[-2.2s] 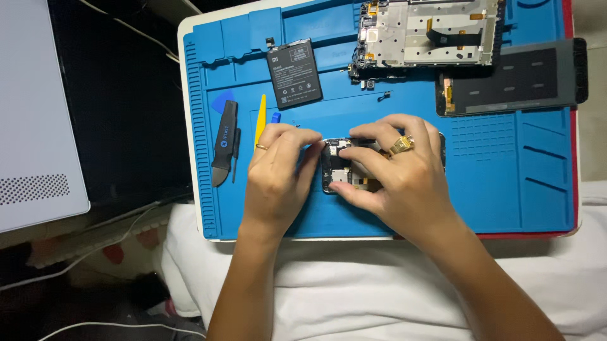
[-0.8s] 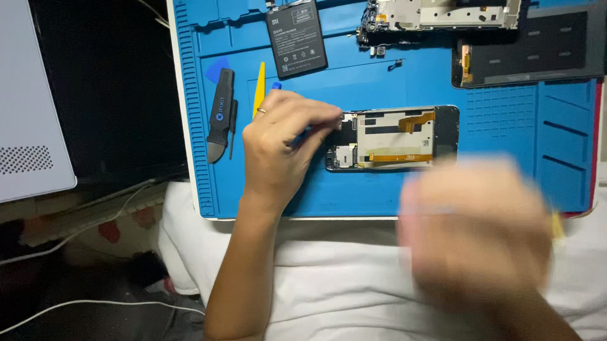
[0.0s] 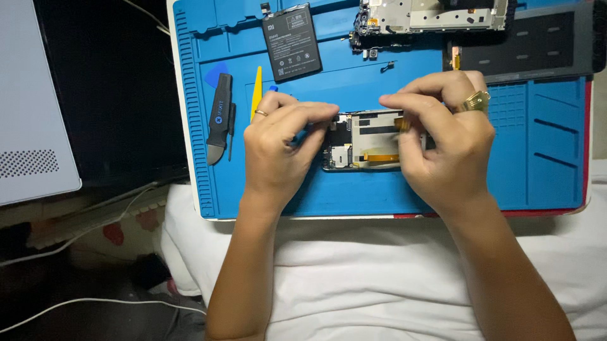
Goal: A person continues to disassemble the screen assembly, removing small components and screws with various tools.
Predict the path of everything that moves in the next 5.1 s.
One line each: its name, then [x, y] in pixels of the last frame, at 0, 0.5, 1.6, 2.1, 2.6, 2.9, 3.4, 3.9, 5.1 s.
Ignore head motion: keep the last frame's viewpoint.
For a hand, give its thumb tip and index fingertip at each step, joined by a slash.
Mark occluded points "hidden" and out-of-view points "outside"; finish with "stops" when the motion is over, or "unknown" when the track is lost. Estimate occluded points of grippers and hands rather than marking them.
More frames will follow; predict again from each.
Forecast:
small dark precision screwdriver: [295, 139] [294, 141] [290, 139] [298, 143] [294, 144] [299, 150] hidden hidden [255, 125]
left hand: [328, 121]/[334, 114] [327, 123]/[335, 113] [330, 120]/[330, 119] [330, 123]/[335, 119] [326, 121]/[332, 114] [335, 123]/[339, 123] [346, 154]/[332, 148] [342, 144]/[331, 151] [285, 106]/[280, 101]
right hand: [419, 120]/[386, 105] [414, 121]/[382, 106] [388, 121]/[365, 115] [388, 122]/[364, 116] [386, 122]/[365, 115] [387, 122]/[364, 117] [388, 124]/[364, 117] [351, 146]/[348, 136] [365, 137]/[359, 129]

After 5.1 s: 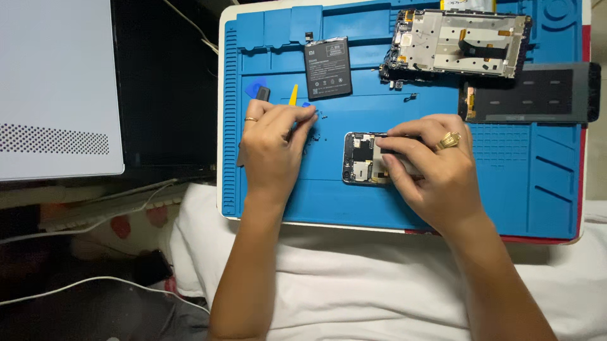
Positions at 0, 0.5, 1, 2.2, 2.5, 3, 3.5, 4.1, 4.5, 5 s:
small dark precision screwdriver: [288, 134] [288, 134] [326, 169] hidden hidden [338, 176] [313, 161] [337, 152] [337, 152] [333, 155]
left hand: [317, 120]/[313, 115] [319, 120]/[316, 115] [366, 159]/[368, 153] [373, 163]/[375, 155] [378, 166]/[378, 158] [383, 163]/[380, 159] [355, 139]/[353, 138] [369, 136]/[366, 136] [368, 137]/[366, 136] [373, 137]/[374, 133]
right hand: [387, 154]/[382, 147] [390, 152]/[382, 146] [377, 158]/[381, 150] [380, 153]/[386, 157] [381, 152]/[388, 158] [382, 153]/[388, 160] [367, 197]/[386, 135] [365, 197]/[389, 149] stops

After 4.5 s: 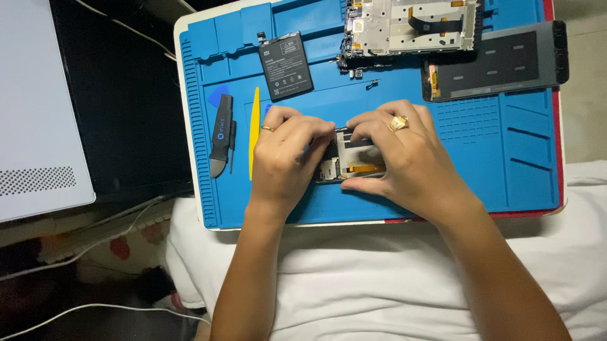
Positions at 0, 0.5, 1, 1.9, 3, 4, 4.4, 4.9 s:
left hand: [331, 134]/[328, 134] [336, 134]/[336, 130] [340, 138]/[339, 134] [334, 138]/[339, 130] [335, 138]/[338, 131] [345, 147]/[340, 129] [349, 147]/[346, 148] [347, 157]/[345, 143]
right hand: [343, 195]/[359, 144] [342, 195]/[359, 145] [342, 194]/[356, 145] [342, 194]/[356, 146] [341, 196]/[356, 148] [344, 153]/[351, 158] stops

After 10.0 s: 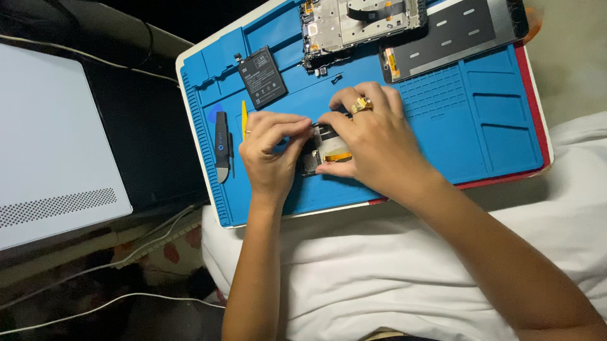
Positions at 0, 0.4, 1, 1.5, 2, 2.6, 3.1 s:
left hand: [311, 130]/[309, 127] [308, 130]/[311, 127] [247, 127]/[240, 124] [264, 126]/[257, 126] [265, 125]/[258, 125] [261, 126]/[254, 126] [258, 127]/[255, 128]

